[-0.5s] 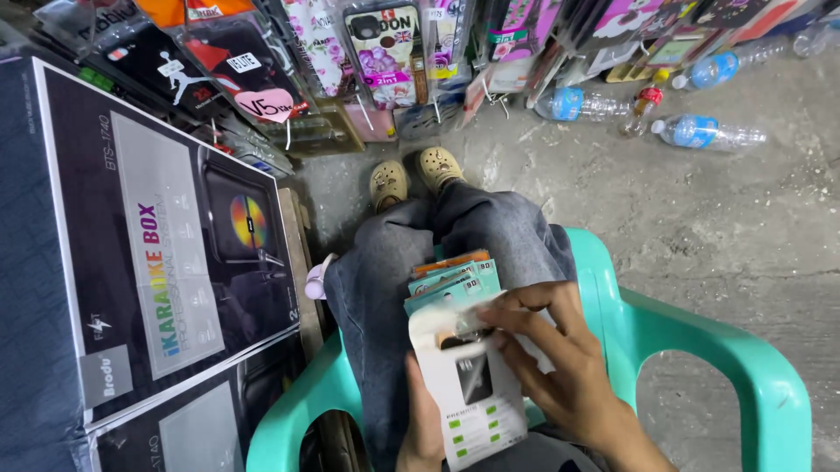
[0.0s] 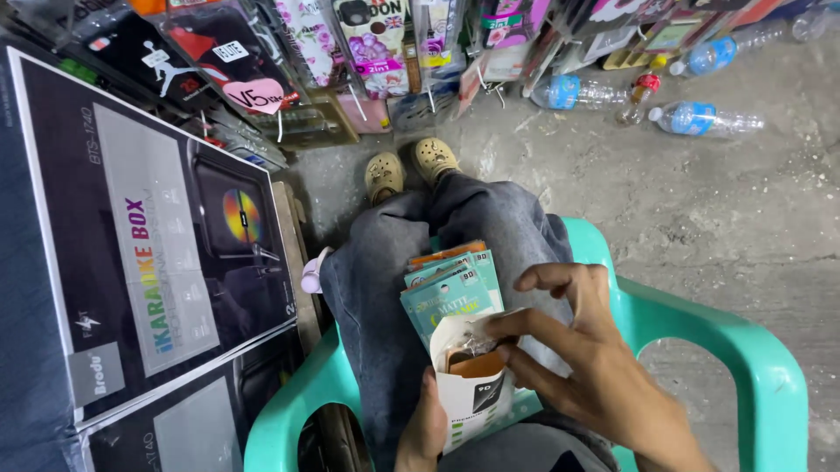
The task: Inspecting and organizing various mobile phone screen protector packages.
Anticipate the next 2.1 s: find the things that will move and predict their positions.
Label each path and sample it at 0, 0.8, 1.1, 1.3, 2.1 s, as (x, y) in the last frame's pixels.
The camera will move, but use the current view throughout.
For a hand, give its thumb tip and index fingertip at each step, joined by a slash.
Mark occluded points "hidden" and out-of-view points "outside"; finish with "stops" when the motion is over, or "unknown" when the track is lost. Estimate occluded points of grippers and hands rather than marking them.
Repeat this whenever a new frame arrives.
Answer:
white 9D screen protector package: (474, 387) (478, 394) (489, 398) (492, 400) (470, 370)
black-edged screen protector in clear sleeve: (475, 362) (485, 358) (503, 362) (504, 360) (553, 139)
left hand: (422, 366)/(483, 349) (427, 367)/(518, 349) (441, 367)/(525, 354) (438, 365)/(531, 360) (460, 351)/(455, 333)
right hand: (504, 363)/(493, 332) (544, 367)/(527, 358) (526, 348)/(503, 337) (520, 348)/(489, 342) (648, 105)/(643, 88)

